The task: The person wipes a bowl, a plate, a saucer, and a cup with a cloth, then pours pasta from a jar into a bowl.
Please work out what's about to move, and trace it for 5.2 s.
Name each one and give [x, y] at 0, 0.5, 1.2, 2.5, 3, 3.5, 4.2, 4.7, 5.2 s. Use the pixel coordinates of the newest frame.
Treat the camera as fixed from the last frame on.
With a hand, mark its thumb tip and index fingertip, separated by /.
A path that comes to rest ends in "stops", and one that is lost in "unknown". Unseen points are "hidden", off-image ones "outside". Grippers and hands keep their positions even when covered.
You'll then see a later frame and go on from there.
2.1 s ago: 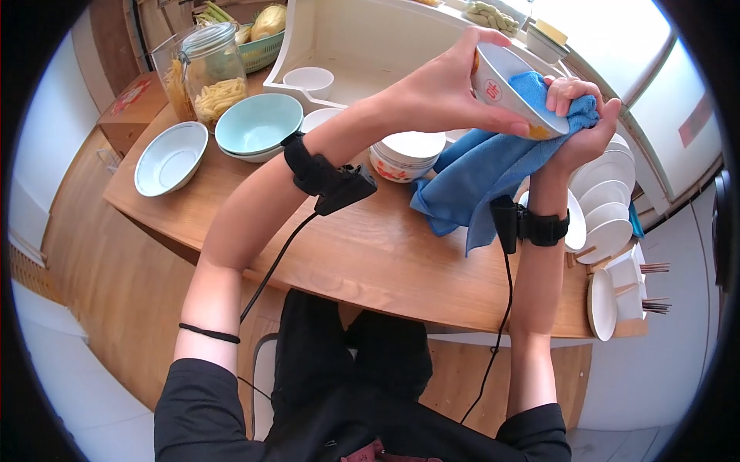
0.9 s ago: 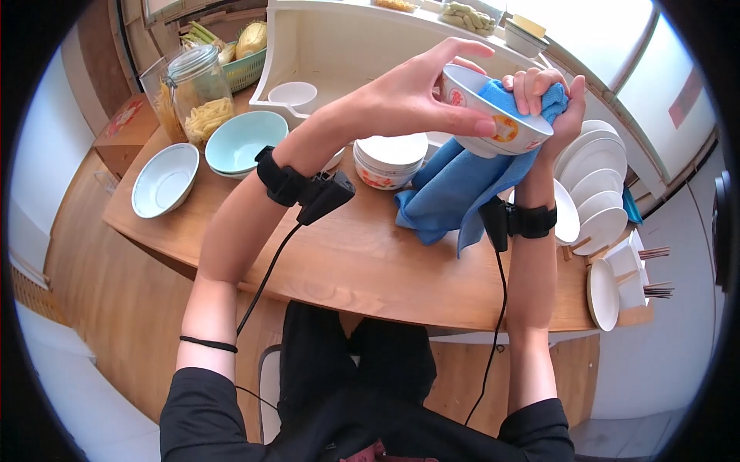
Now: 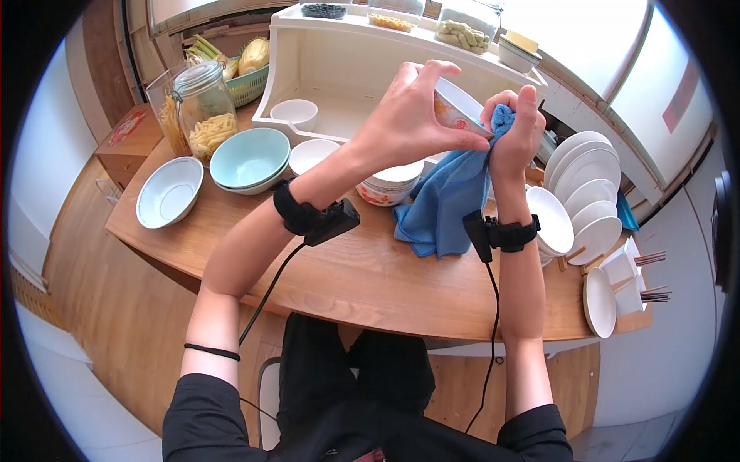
blue cloth: [451, 199] [459, 199] [455, 195] [456, 206] [499, 181] [518, 188] [533, 189] [553, 206] [574, 229]
white bowl with orange flowers: [460, 113] [478, 127] [467, 118] [459, 153] [410, 132] [396, 157] stops
left hand: [479, 149]/[455, 72] [471, 116]/[462, 91] [475, 130]/[444, 78] [448, 191]/[465, 118] [415, 158]/[412, 104] [402, 183]/[401, 128] [393, 192]/[399, 129] [411, 189]/[406, 121] [495, 166]/[483, 139]
right hand: [538, 91]/[483, 117] [564, 93]/[526, 122] [561, 95]/[507, 111] [550, 95]/[493, 128] [625, 112]/[574, 115] [639, 121]/[595, 121] [654, 136]/[616, 129] [672, 173]/[650, 154] [654, 213]/[642, 190]

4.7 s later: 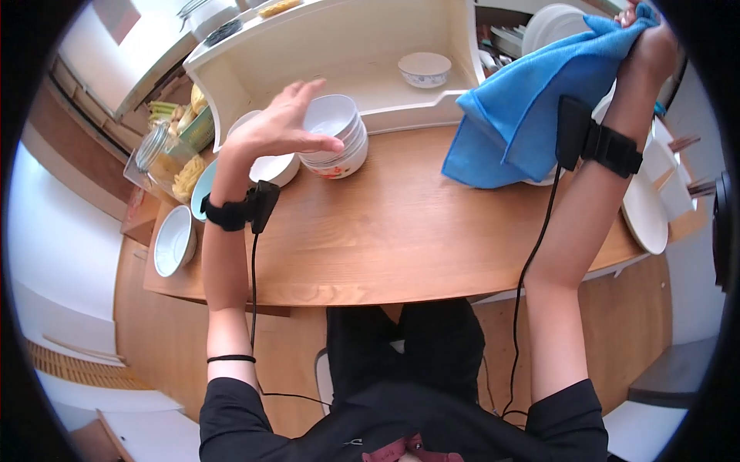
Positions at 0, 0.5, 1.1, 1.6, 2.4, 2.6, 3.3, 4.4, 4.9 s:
blue cloth: [538, 104] [568, 123] [580, 93] [507, 67] [371, 99] [387, 106] [363, 121] [377, 119] [406, 121]
white bowl with blue floral rim: [424, 70] [424, 70] [427, 73] [425, 20] [347, 28] [337, 41] [344, 42] [344, 23] [344, 16]
left hand: [340, 154]/[320, 89] [452, 85]/[431, 63] [438, 80]/[416, 74] [441, 35]/[420, 36] [306, 42]/[317, 51] [296, 58]/[308, 61] [324, 62]/[307, 49] [348, 58]/[291, 7] [323, 62]/outside

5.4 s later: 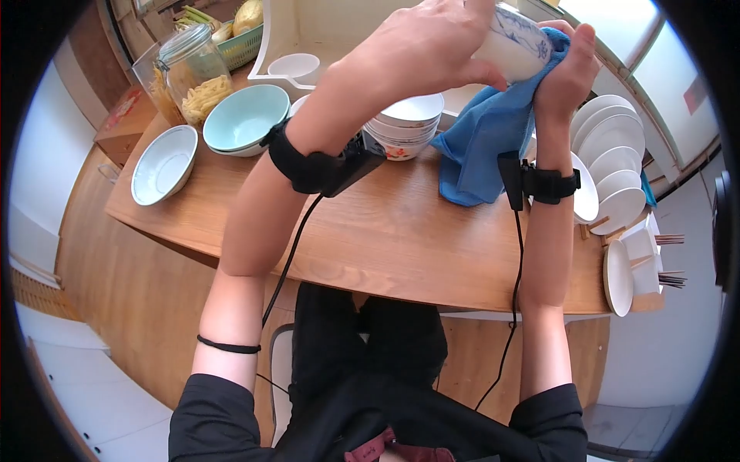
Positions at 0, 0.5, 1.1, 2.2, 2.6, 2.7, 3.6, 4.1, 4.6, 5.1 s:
blue cloth: [491, 129] [486, 140] [483, 135] [481, 135] [479, 140] [481, 136] [479, 137] [482, 136] [489, 137] [498, 129]
white bowl with blue floral rim: [513, 44] [526, 39] [504, 40] [502, 40] [512, 37] [514, 39] [517, 34] [506, 38] [527, 34] [512, 36]
left hand: [499, 80]/outside [518, 25]/[502, 24] [512, 75]/outside [505, 69]/[441, 5] [505, 30]/[505, 30] [511, 33]/[507, 27] [507, 25]/[509, 27] [511, 77]/outside [524, 25]/[515, 32] [522, 84]/outside
right hand: [594, 36]/[539, 27] [601, 48]/[563, 21] [569, 22]/[524, 32] [574, 31]/[523, 37] [583, 42]/[546, 29] [585, 42]/[547, 30] [594, 44]/[548, 24] [573, 26]/[518, 35] [614, 49]/[566, 44] [581, 20]/[524, 41]

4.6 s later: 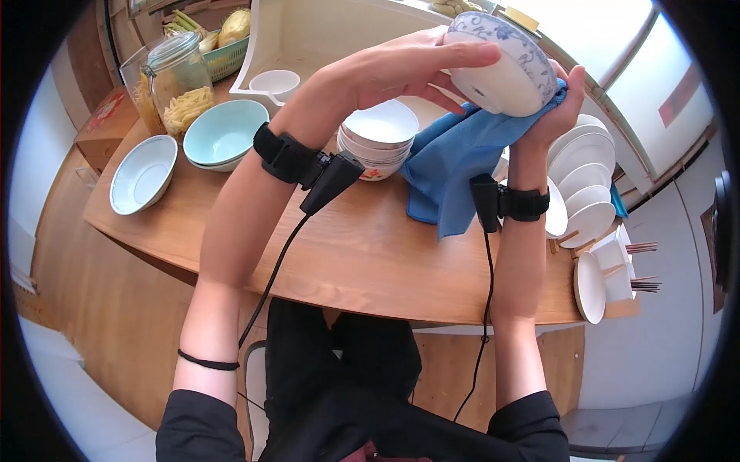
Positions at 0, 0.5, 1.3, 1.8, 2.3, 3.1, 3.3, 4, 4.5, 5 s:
blue cloth: [460, 159] [472, 151] [492, 157] [516, 171] [541, 167] [568, 159] [572, 157] [508, 167] [534, 146] [529, 137]
white bowl with blue floral rim: [503, 64] [488, 64] [476, 60] [473, 66] [469, 55] [506, 75] [504, 73] [533, 69] [471, 88] [453, 83]
left hand: [501, 57]/[492, 60] [495, 109]/[463, 7] [468, 105]/[496, 6] [474, 121]/[486, 8] [482, 101]/[472, 15] [533, 99]/[483, 8] [534, 105]/[488, 9] outside/[518, 49] [491, 115]/[470, 28] [466, 113]/[444, 38]
right hand: [587, 73]/[539, 71] [556, 49]/[499, 69] [528, 44]/[485, 77] [525, 42]/[497, 88] [551, 54]/[491, 74] [618, 86]/[534, 88] [620, 91]/[532, 86] [622, 99]/[564, 87] [555, 60]/[511, 90] [604, 76]/[542, 70]

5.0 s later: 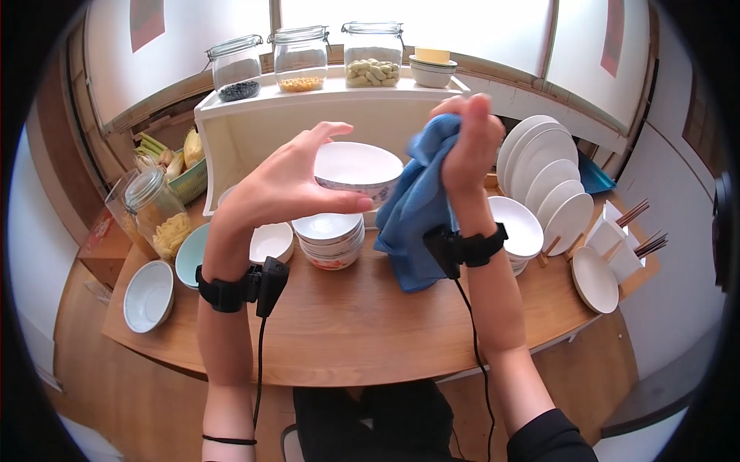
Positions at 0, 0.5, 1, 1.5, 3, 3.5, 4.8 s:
blue cloth: [419, 208] [458, 192] [451, 197] [449, 198] [578, 270] [429, 322] [429, 322]
white bowl with blue floral rim: [356, 174] [339, 195] [334, 208] [334, 207] [329, 211] [329, 211] [319, 217]
left hand: [367, 203]/[343, 130] [344, 226]/[335, 156] [333, 241]/[322, 176] [338, 242]/[324, 174] [337, 242]/[324, 182] [333, 241]/[317, 184] [338, 243]/[309, 193]
right hand: [482, 96]/[430, 122] [542, 92]/[477, 102] [533, 87]/[471, 106] [519, 81]/[463, 109] [669, 201]/[629, 193] [413, 298]/[408, 253] [310, 238]/[310, 198]

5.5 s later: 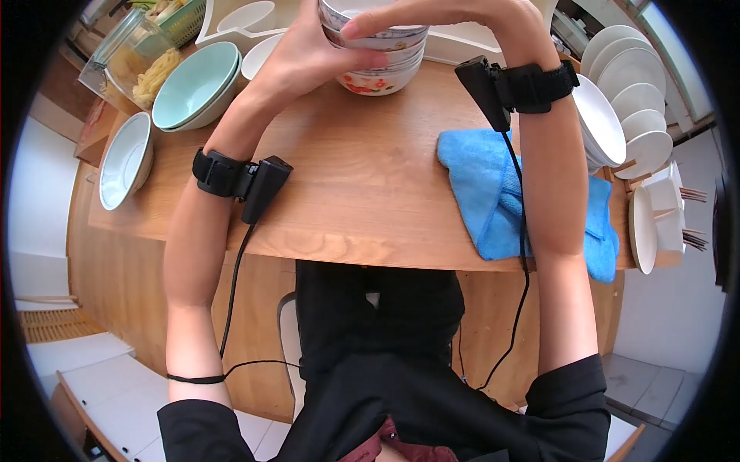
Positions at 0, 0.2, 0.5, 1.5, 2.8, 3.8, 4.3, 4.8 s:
left hand: [390, 60]/outside [383, 62]/outside [378, 62]/outside [378, 60]/outside [385, 43]/outside [387, 43]/outside [390, 47]/outside [386, 54]/outside
right hand: [357, 30]/outside [364, 31]/outside [357, 24]/outside [363, 29]/outside [391, 21]/outside [379, 39]/outside [382, 45]/outside outside

